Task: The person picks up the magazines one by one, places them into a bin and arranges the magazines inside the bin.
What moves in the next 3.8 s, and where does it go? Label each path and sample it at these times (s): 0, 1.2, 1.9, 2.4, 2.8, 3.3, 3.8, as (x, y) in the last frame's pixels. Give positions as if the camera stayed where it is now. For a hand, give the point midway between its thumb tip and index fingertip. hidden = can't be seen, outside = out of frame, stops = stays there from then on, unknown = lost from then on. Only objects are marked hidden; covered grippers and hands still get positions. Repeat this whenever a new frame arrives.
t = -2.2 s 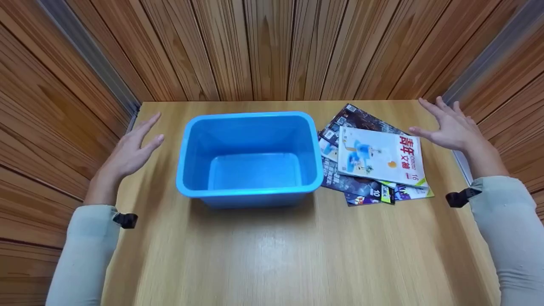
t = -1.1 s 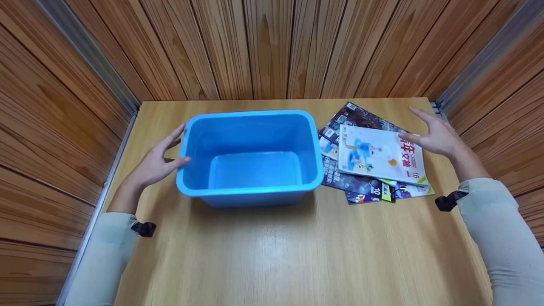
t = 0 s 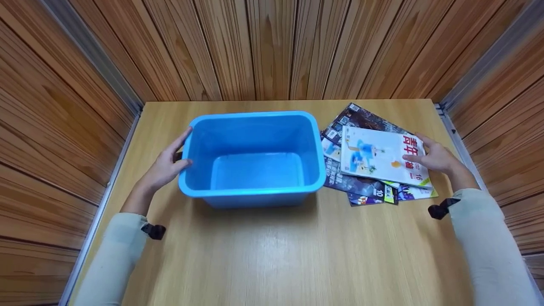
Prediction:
white magazine with red title: (383, 156) (384, 155) (384, 155) (386, 155) (385, 152) (384, 145) (383, 143)

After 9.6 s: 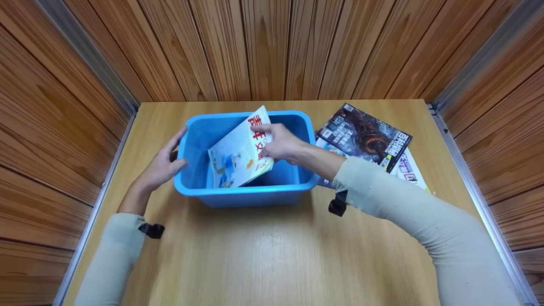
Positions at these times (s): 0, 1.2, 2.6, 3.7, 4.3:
white magazine with red title: (241, 154) (244, 161) (253, 170) stops
right hand: (257, 142) (256, 151) (279, 155) (278, 137) (300, 124)

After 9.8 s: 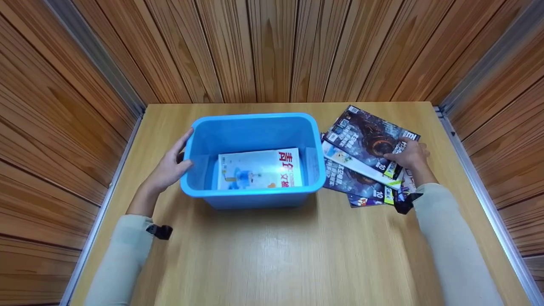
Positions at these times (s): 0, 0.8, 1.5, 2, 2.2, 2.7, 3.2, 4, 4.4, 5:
dark magazine with dragon cover: (371, 139) (374, 137) (375, 137) (377, 133) (378, 131) (379, 127) (377, 128) stops
left hand: (197, 144) (198, 146) (198, 146) (197, 146) (198, 146) (198, 146) (207, 165) (221, 166) (230, 173) (247, 158)
right hand: (399, 147) (401, 141) (401, 139) (405, 132) (406, 130) (408, 126) stops

